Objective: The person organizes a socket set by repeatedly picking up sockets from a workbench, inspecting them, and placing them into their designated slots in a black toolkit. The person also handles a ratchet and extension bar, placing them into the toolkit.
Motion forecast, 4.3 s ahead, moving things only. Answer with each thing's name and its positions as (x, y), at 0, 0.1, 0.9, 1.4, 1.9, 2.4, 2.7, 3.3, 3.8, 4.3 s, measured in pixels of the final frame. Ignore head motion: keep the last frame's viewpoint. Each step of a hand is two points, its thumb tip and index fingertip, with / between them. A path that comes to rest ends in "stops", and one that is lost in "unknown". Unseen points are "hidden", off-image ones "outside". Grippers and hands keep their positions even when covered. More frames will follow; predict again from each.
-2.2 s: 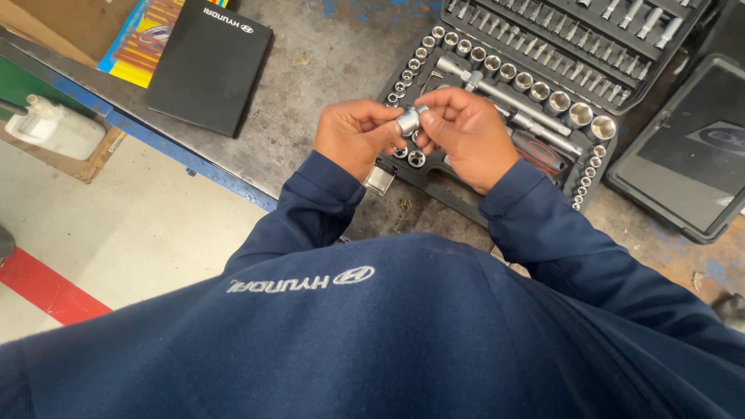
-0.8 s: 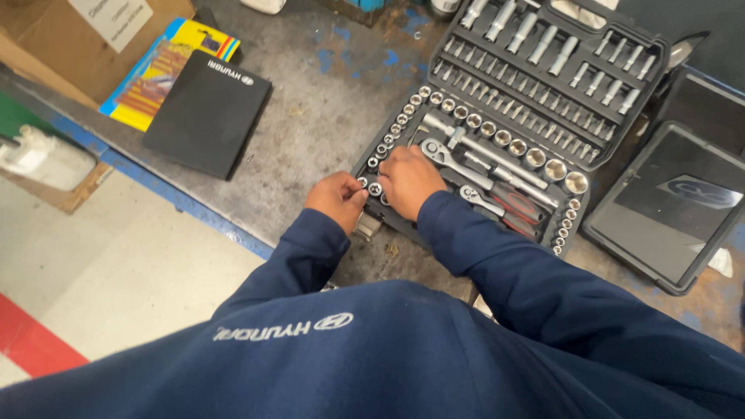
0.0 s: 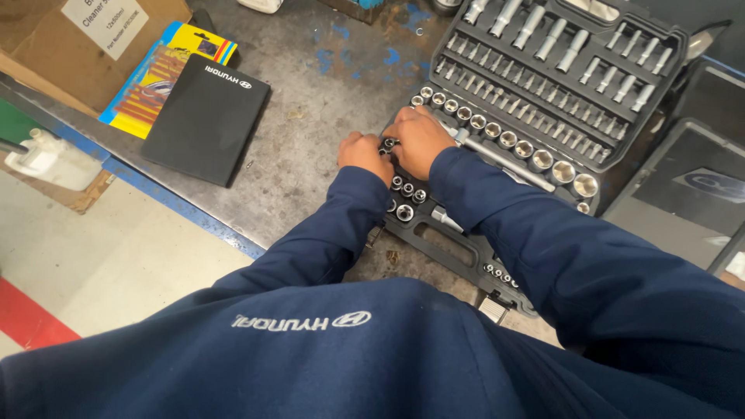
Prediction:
short chrome socket: (395, 129) (395, 129) (395, 129) (403, 123) (418, 85) (431, 98) (439, 106) (454, 122) hidden hidden
short chrome socket: (411, 107) (411, 107) (411, 107) (411, 107) (411, 107) (411, 107) (414, 103) (421, 96) (297, 159) hidden
short chrome socket: hidden hidden (370, 98) (384, 104) (399, 110) hidden hidden hidden (293, 165) (274, 211)
short chrome socket: (404, 117) (404, 117) (404, 117) (404, 117) (404, 117) (404, 111) (415, 107) (437, 97) hidden hidden
short chrome socket: (388, 144) (387, 144) (435, 100) hidden hidden hidden hidden (455, 104) hidden hidden
left hand: (382, 158)/(379, 147) (383, 158)/(379, 148) (380, 112)/(373, 113) (394, 130)/(394, 122) (392, 97)/(385, 101) (397, 90)/(388, 95) (400, 101)/(410, 91) (412, 108)/(414, 101) (283, 137)/(290, 145) (274, 190)/(273, 194)
right hand: (397, 153)/(387, 139) (396, 150)/(386, 139) (433, 80)/(430, 87) (411, 124)/(403, 113) (429, 80)/(427, 81) (399, 114)/(419, 116) (410, 117)/(420, 107) (458, 81)/(446, 92) (372, 107)/(373, 106) (333, 137)/(333, 114)

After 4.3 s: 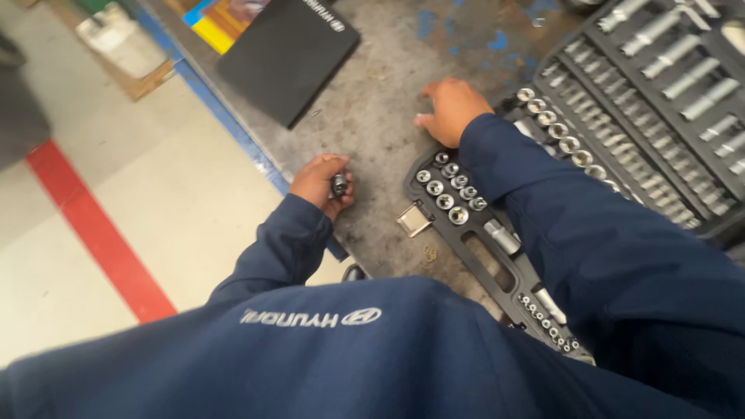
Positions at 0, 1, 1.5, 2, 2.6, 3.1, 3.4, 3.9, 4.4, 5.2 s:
short chrome socket: hidden hidden (474, 190) (450, 157) hidden hidden hidden hidden hidden (442, 139)
short chrome socket: (339, 184) (401, 223) (383, 220) hidden hidden hidden hidden hidden hidden hidden
short chrome socket: hidden (430, 204) (409, 200) (420, 159) hidden hidden hidden hidden (415, 150) (422, 152)
left hand: (344, 161)/(341, 165) (415, 170)/(428, 190) (392, 176)/(406, 192) (408, 148)/(393, 142) (419, 122)/(414, 113) (408, 129)/(407, 122) (408, 126)/(407, 122) (416, 145)/(407, 124) (414, 158)/(405, 125) (410, 160)/(409, 136)
right hand: (420, 123)/(427, 97) (439, 168)/(436, 160) (508, 168)/(485, 166) (439, 161)/(448, 151) (427, 140)/(427, 131) (429, 140)/(419, 125) (428, 132)/(421, 121) (429, 136)/(424, 121) (428, 138)/(425, 119) (441, 138)/(433, 112)

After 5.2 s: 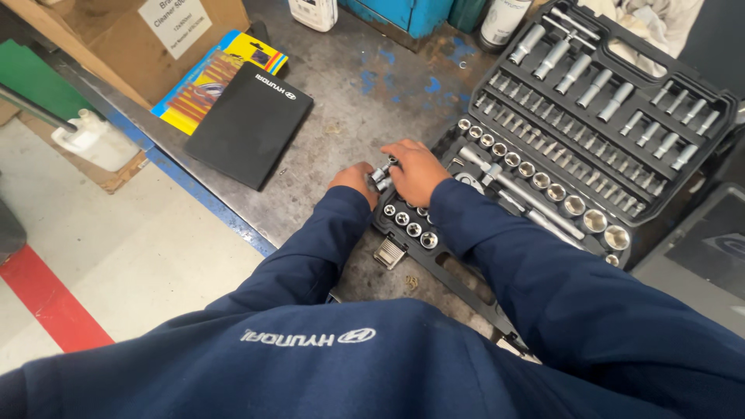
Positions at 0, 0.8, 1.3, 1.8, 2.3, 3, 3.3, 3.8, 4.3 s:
short chrome socket: (392, 159) (392, 147) (392, 147) (391, 151) (441, 147) (431, 151) (427, 150) (428, 152) (465, 144)
short chrome socket: hidden hidden hidden hidden (347, 190) (395, 164) (386, 162) (380, 166) hidden
short chrome socket: hidden hidden hidden (351, 195) (348, 208) (366, 203) (376, 200) (395, 195) hidden
left hand: (374, 188)/(370, 167) (373, 195)/(359, 176) (377, 190)/(372, 162) (364, 170)/(361, 176) (359, 193)/(358, 184) (428, 168)/(426, 144) (420, 167)/(420, 142) (415, 168)/(412, 143) (374, 199)/(369, 193)
right hand: (395, 162)/(384, 141) (407, 188)/(405, 170) (402, 183)/(400, 163) (394, 161)/(388, 144) (448, 161)/(451, 145) (442, 161)/(441, 144) (442, 153)/(437, 142) (445, 155)/(441, 140) (474, 146)/(476, 136)

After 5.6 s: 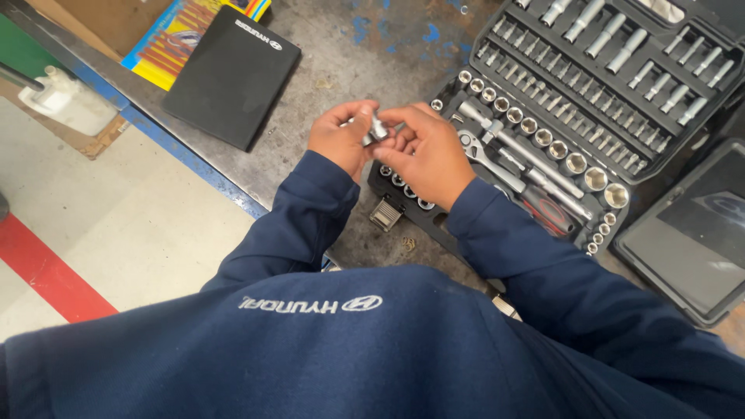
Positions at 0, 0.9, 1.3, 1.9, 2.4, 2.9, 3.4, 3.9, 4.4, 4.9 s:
short chrome socket: (377, 129) (380, 134) (461, 79) (460, 82) (450, 89) stops
short chrome socket: hidden hidden hidden (355, 132) (366, 137) (376, 139) (374, 130) (420, 160) (440, 120) (414, 133)
short chrome socket: hidden (346, 127) (340, 136) hidden hidden hidden (331, 130) (345, 152) (354, 167) (356, 168)
left hand: (367, 108)/(377, 107) (374, 120)/(371, 107) (362, 125)/(361, 120) (369, 126)/(369, 123) (357, 115)/(368, 110) (360, 118)/(371, 112) (360, 117)/(370, 113) (360, 140)/(363, 145) (354, 157)/(365, 143) (355, 159)/(368, 145)
right hand: (379, 157)/(379, 126) (391, 145)/(383, 120) (456, 89)/(463, 73) (458, 91)/(455, 74) (417, 110)/(417, 98) (381, 149)/(383, 130) (378, 153)/(381, 127) (435, 156)/(420, 136) (433, 127)/(442, 106) (415, 138)/(413, 122)

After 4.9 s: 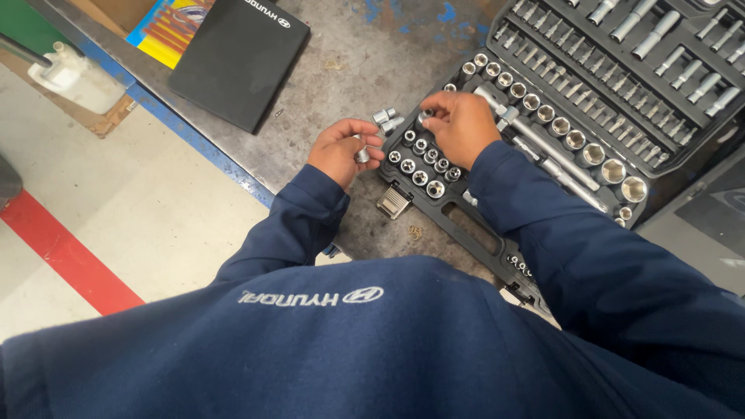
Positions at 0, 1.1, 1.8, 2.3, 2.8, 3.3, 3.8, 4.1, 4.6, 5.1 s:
short chrome socket: (362, 155) (387, 113) (402, 136) (447, 100) (437, 98) (423, 105) hidden hidden hidden hidden
short chrome socket: (384, 115) (384, 115) (384, 115) (384, 115) (384, 115) (388, 105) (393, 92) (409, 99) (421, 107) (421, 106)
short chrome socket: (392, 125) (392, 125) (392, 125) (392, 125) (392, 125) (380, 126) (381, 104) (392, 111) (403, 120) (402, 118)
left hand: (361, 145)/(375, 130) (378, 109)/(387, 88) (391, 135)/(385, 108) (371, 129)/(365, 125) (369, 132)/(370, 115) (374, 132)/(396, 116) (396, 122)/(391, 83) (411, 133)/(407, 88) (418, 130)/(411, 92) (421, 124)/(414, 96)
right hand: (425, 122)/(423, 105) (392, 141)/(396, 115) (401, 155)/(402, 121) (446, 107)/(450, 88) (435, 105)/(436, 92) (435, 109)/(426, 99) (398, 118)/(405, 94) (416, 121)/(415, 102) (431, 118)/(428, 104) (436, 113)/(427, 101)

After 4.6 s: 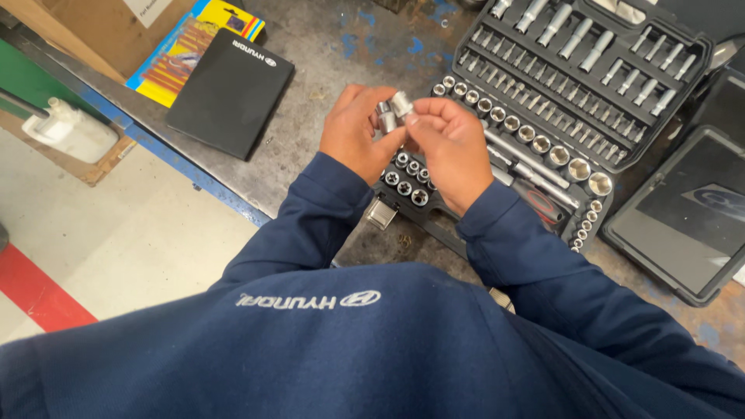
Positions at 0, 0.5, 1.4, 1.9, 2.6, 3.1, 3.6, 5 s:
short chrome socket: (402, 105) (401, 103) (417, 123) (420, 115) (419, 113) (419, 113) hidden hidden
short chrome socket: (387, 118) (385, 115) (370, 128) (375, 127) (380, 125) (383, 124) (403, 115) (421, 119)
left hand: (401, 129)/(392, 93) (403, 123)/(395, 97) (385, 141)/(377, 111) (390, 143)/(382, 114) (393, 145)/(386, 115) (391, 136)/(376, 96) (403, 135)/(396, 110) (371, 123)/(366, 115)
right hand: (411, 117)/(408, 107) (415, 112)/(407, 104) (416, 127)/(415, 114) (427, 112)/(429, 111) (448, 90)/(451, 87) (419, 100)/(418, 103) (414, 109)/(403, 96) (423, 121)/(425, 108)

